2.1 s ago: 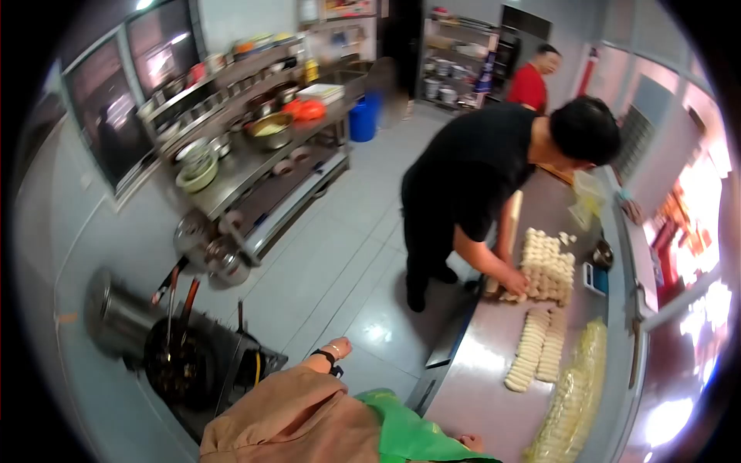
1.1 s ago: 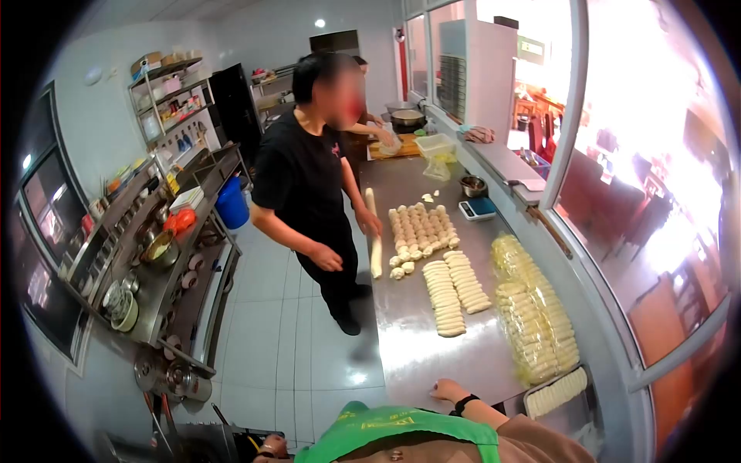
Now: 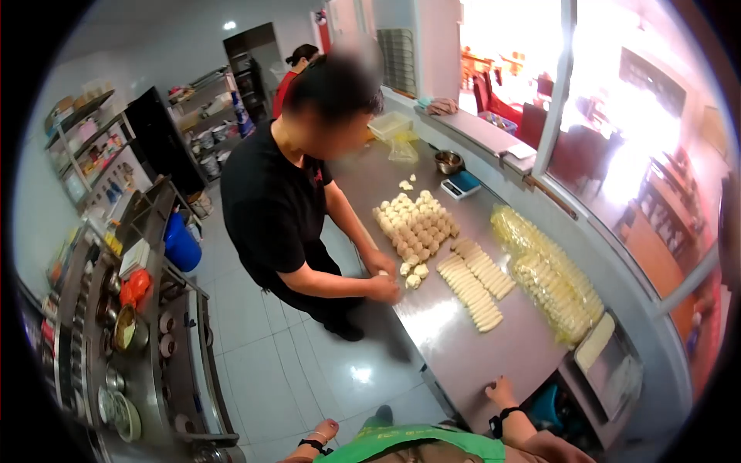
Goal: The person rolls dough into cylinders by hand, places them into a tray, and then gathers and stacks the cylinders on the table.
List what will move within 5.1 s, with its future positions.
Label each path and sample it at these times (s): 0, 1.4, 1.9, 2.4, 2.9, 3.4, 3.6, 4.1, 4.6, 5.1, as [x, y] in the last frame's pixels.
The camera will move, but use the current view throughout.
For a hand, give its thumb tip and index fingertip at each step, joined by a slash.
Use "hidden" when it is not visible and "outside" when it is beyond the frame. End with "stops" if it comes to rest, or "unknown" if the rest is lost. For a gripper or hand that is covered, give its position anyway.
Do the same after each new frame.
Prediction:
pale dough piece: hidden [413, 281] [413, 281] [413, 281] [413, 281] [415, 281] [426, 306] [500, 364] hidden hidden
left hand: [341, 422]/[339, 423] [359, 409]/[358, 409] [368, 411]/[365, 410] [374, 392]/[371, 391] [396, 303]/[394, 297] [420, 288]/[412, 282] [425, 308]/[429, 296] [434, 297]/[438, 296] [464, 361]/[484, 347] [473, 364]/[491, 348]
right hand: [485, 385]/[492, 380] [472, 398]/[477, 393] [473, 400]/[478, 395] [477, 398]/[480, 396] [464, 370]/[468, 371] [424, 308]/[422, 311] [437, 298]/[433, 301] [495, 358]/[494, 363] [495, 354]/[511, 351] [499, 357]/[515, 353]

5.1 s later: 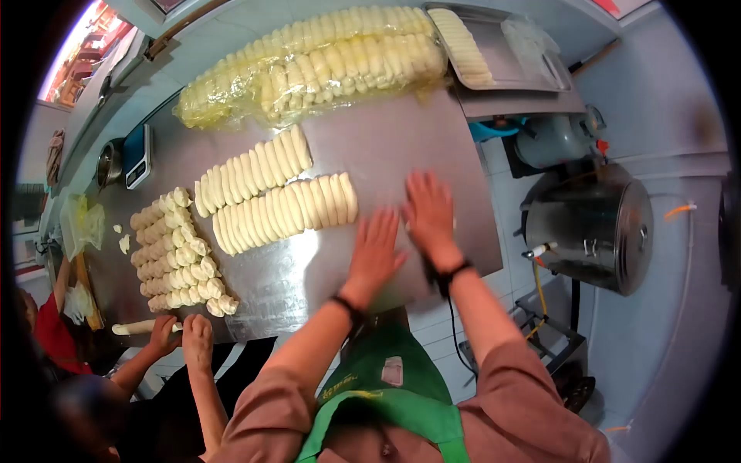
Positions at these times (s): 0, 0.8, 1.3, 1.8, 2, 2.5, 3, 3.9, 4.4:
pale dough piece: hidden [436, 222] [431, 246] [467, 237] [467, 254] [441, 223] hidden hidden [433, 113]
pale dough piece: hidden [367, 274] [377, 254] [397, 219] [394, 267] [411, 199] hidden hidden [423, 115]
left hand: [404, 255]/[392, 219] [402, 260]/[391, 222] [379, 263]/[375, 240] [436, 209]/[425, 171] [424, 276]/[418, 239] [414, 196]/[409, 177] [413, 196]/[407, 176] [425, 93]/[420, 85] [312, 252]/[311, 243]
right hand: [409, 207]/[417, 180] [413, 205]/[424, 180] [432, 254]/[432, 238] [467, 232]/[469, 223] [471, 244]/[469, 236] [441, 215]/[449, 205] [422, 204]/[427, 180] [426, 102]/[426, 84] [431, 179]/[424, 175]

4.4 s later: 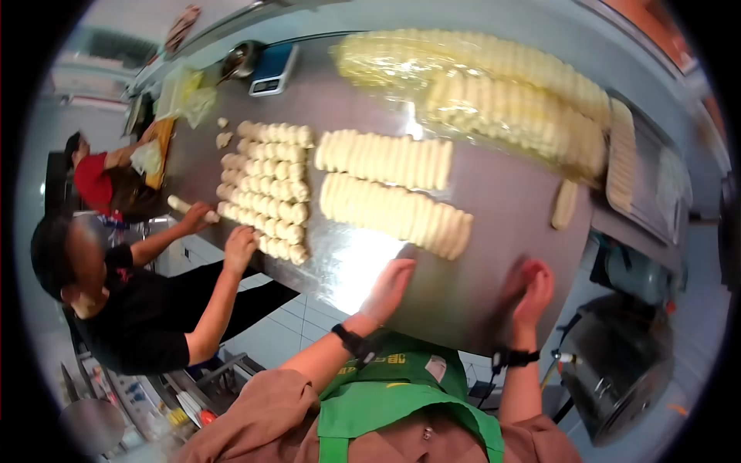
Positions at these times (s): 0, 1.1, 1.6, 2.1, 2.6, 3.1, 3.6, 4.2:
pale dough piece: [298, 253] [464, 290] [478, 294] [490, 299] [501, 302] [481, 299] [528, 230] [566, 192]
pale dough piece: hidden [388, 289] [412, 292] [434, 294] [454, 295] [472, 292] [523, 227] [561, 188]
left hand: [404, 268]/[408, 259] [391, 291]/[393, 278] [474, 300]/[489, 271] [479, 299]/[494, 272] [469, 301]/[486, 279] [468, 295]/[474, 277] [520, 243]/[520, 220] [564, 192]/[561, 169]
right hand: [533, 268]/[530, 259] [451, 291]/[458, 279] [495, 278]/[514, 264] [504, 279]/[525, 264] [498, 288]/[515, 275] [482, 305]/[502, 292] [526, 250]/[541, 227] [569, 200]/[580, 185]

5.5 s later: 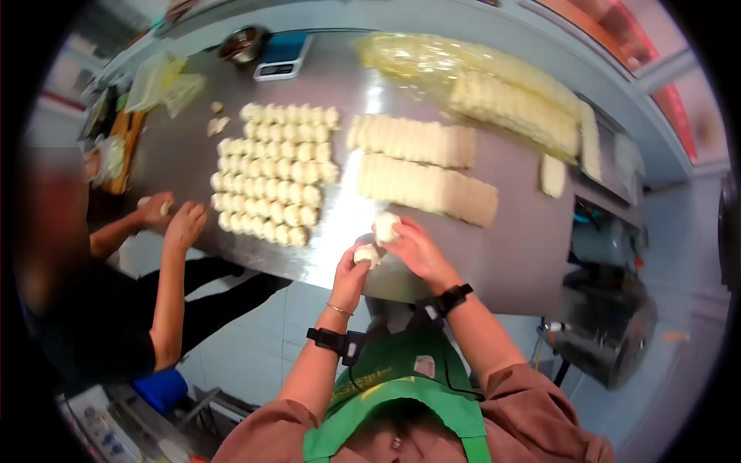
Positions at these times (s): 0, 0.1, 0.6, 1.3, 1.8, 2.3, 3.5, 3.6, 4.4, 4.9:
pale dough piece: [387, 227] [439, 240] [519, 265] [514, 282] [510, 295] [516, 290] [562, 176] [562, 176] [557, 180] [556, 179]
pale dough piece: [366, 255] [406, 258] hidden hidden [462, 287] [467, 288] [547, 165] stops
left hand: [370, 257]/[368, 242] [410, 255]/[411, 243] [500, 269]/[509, 246] [480, 291]/[492, 267] [476, 307]/[491, 280] [478, 310]/[495, 283] [552, 169]/[546, 150] [557, 168]/[550, 150] [552, 183]/[545, 156] [553, 181]/[549, 157]
right hand: [396, 222]/[386, 214] [449, 232]/[440, 225] [531, 253]/[534, 248] [500, 281]/[512, 264] [502, 288]/[517, 269] [506, 284]/[521, 265] [566, 174]/[573, 167] [562, 171]/[569, 162] [565, 164]/[563, 159] [565, 164]/[562, 157]

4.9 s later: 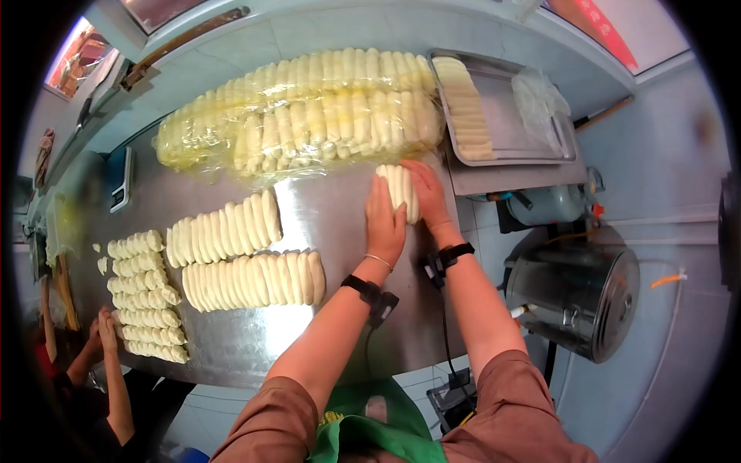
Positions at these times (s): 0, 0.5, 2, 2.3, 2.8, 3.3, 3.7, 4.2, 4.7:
pale dough piece: hidden hidden [394, 350] [394, 335] [394, 307] [440, 235] [424, 189] stops
pale dough piece: hidden [172, 355] [322, 376] [327, 347] [338, 287] [352, 217] [371, 182] [369, 200] [369, 200]
left hand: [402, 204]/[382, 174] [189, 345]/[178, 347] [345, 381]/[344, 352] [364, 335]/[364, 304] [361, 335]/[360, 308] [357, 224]/[352, 213] [386, 187]/[369, 165] [314, 277]/[304, 253] [175, 351]/[161, 351]
right hand: [415, 170]/[410, 159] [308, 339]/[309, 336] [369, 354]/[381, 330] [381, 299]/[397, 275] [381, 298]/[395, 278] [446, 226]/[449, 218] [431, 180]/[440, 161] [455, 242]/[450, 232] [179, 331]/[185, 321]

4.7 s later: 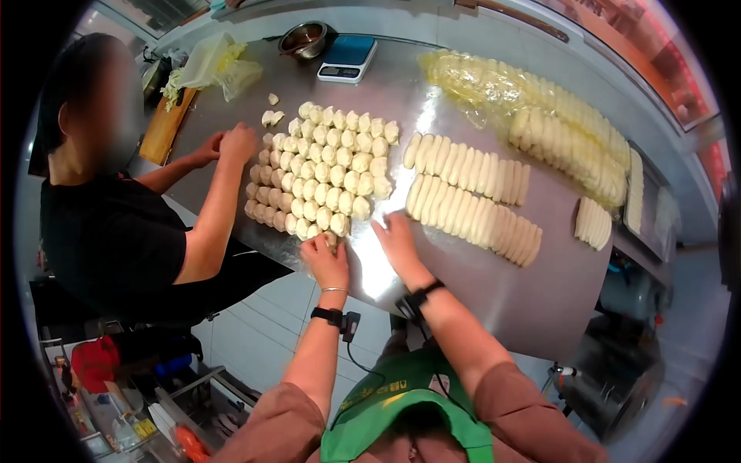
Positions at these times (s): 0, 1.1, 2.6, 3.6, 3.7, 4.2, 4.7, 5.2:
pale dough piece: [330, 240] hidden [579, 206] [576, 214] stops
pale dough piece: hidden [543, 310] [609, 232] stops
pale dough piece: hidden hidden hidden [341, 224] [337, 227] [411, 266] hidden hidden
pale dough piece: hidden hidden hidden [347, 202] [347, 203] [451, 254] [510, 282] [551, 303]
left hand: [340, 242]/[325, 233] [518, 320]/[533, 292] [587, 211]/[583, 191] [348, 224]/[335, 217] [349, 226]/[335, 219] [422, 267]/[419, 256] [521, 311]/[535, 284] [526, 305]/[542, 278]
right hand: [373, 224]/[385, 220] [537, 298]/[555, 283] [612, 230]/[620, 222] [369, 224]/[378, 222] [344, 200]/[360, 202] [460, 244]/[453, 242] [539, 290]/[559, 279] [548, 284]/[565, 271]

